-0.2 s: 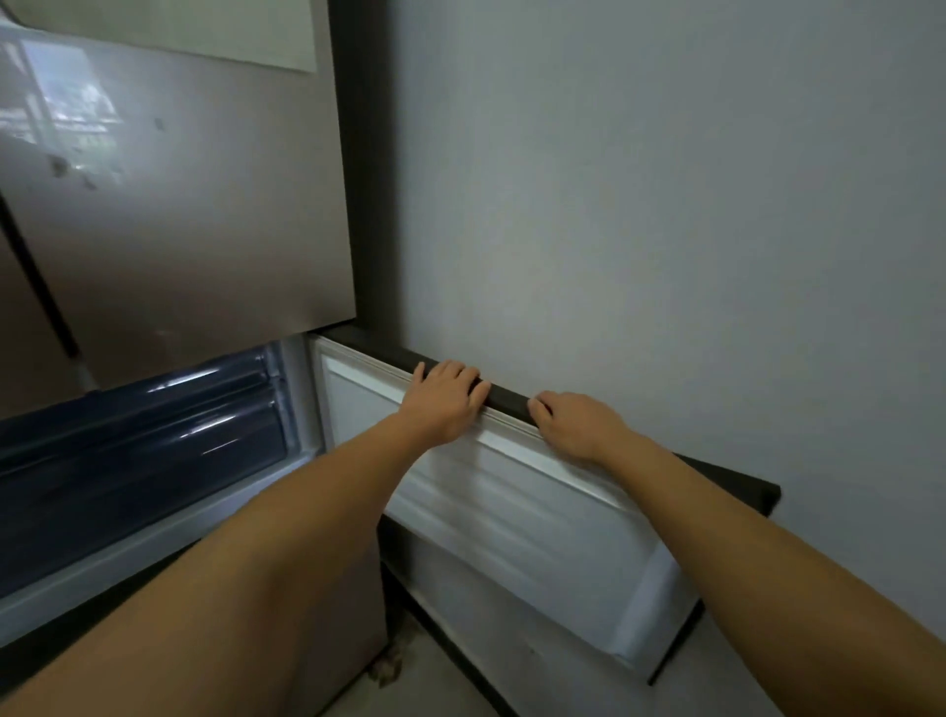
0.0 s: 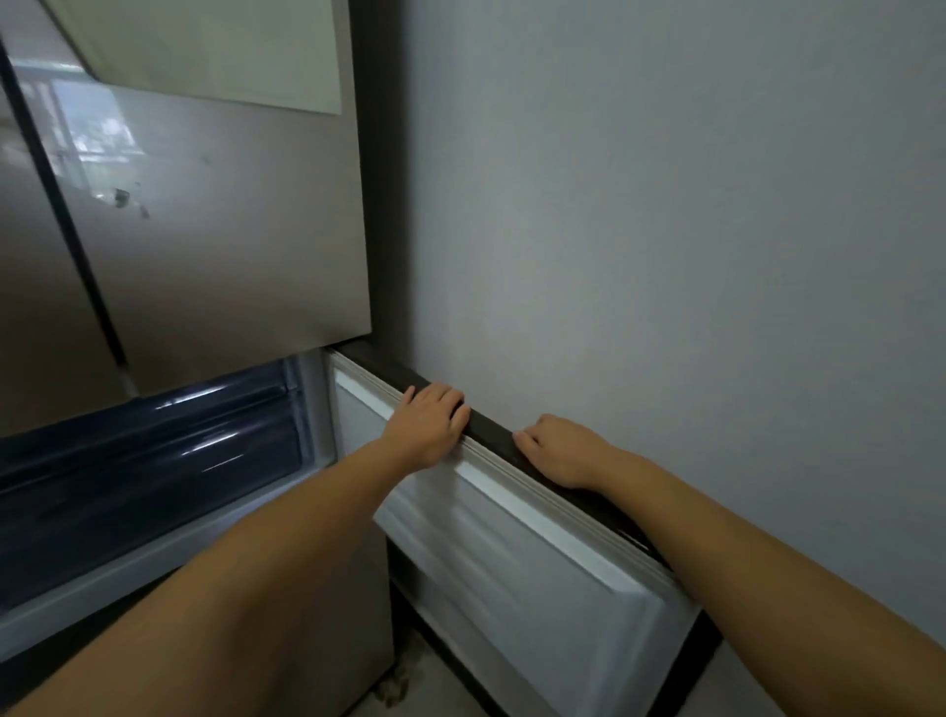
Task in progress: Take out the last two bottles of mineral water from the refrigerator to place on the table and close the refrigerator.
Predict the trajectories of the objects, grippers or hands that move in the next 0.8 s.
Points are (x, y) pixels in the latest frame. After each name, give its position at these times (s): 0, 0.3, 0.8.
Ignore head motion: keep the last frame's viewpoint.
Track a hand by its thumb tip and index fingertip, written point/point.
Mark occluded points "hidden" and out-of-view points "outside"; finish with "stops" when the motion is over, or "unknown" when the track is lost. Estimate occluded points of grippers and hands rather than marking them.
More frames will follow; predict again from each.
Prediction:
refrigerator middle compartment door: (510, 540) (415, 604) (170, 632)
left hand: (466, 404)/(463, 405) (384, 453)/(381, 424) (79, 655)/(112, 560)
right hand: (514, 428)/(531, 459) (414, 480)/(413, 490) (212, 526)/(192, 494)

